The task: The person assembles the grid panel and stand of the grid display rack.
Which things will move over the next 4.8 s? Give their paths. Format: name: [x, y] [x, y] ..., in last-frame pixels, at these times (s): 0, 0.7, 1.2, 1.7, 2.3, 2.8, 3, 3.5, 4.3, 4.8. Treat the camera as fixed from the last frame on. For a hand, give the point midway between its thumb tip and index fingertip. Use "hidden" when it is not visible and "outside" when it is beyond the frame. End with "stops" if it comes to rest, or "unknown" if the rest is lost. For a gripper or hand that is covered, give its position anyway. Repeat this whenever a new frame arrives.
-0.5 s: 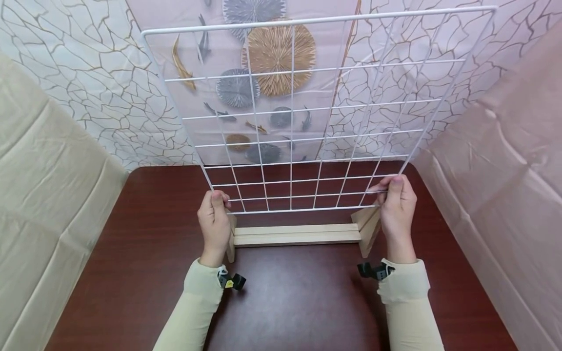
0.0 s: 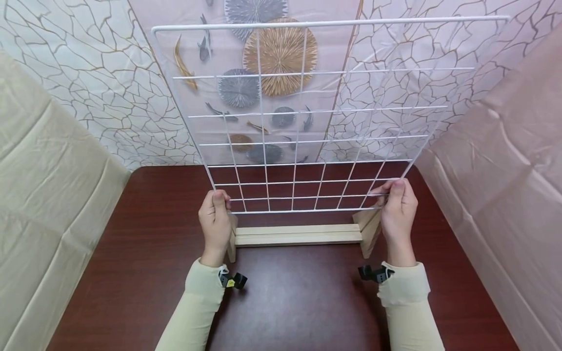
white wire grid panel: [315, 137] [315, 142] [315, 143] [315, 142] [315, 144] [316, 144] [316, 142] [317, 144] [316, 149] [315, 145]

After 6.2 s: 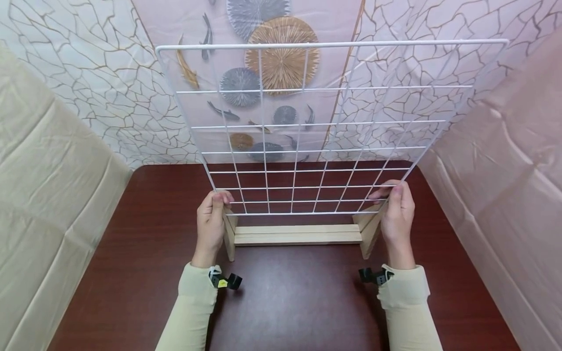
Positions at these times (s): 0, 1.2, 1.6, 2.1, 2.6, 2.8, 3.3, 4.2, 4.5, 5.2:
white wire grid panel: [315, 148] [305, 159] [304, 160] [305, 162] [307, 163] [307, 163] [310, 170] [308, 174] stops
left hand: [230, 198] [226, 182] [225, 186] [227, 187] [228, 185] [228, 186] [232, 188] [233, 191] stops
right hand: [393, 185] [389, 188] [388, 188] [385, 187] [390, 185] [390, 188] [387, 194] [386, 193] [389, 190] [388, 188]

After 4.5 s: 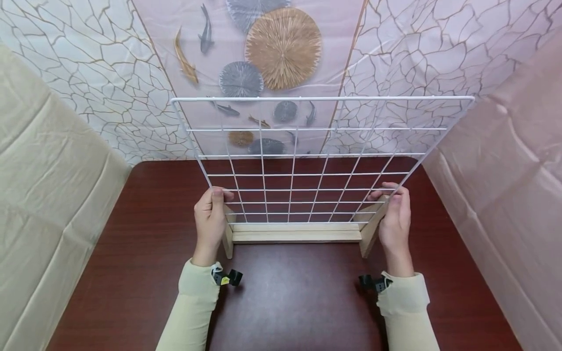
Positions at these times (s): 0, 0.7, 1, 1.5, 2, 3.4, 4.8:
white wire grid panel: [309, 173] [310, 174] [310, 174] [309, 176] [309, 177] [308, 181] [308, 188]

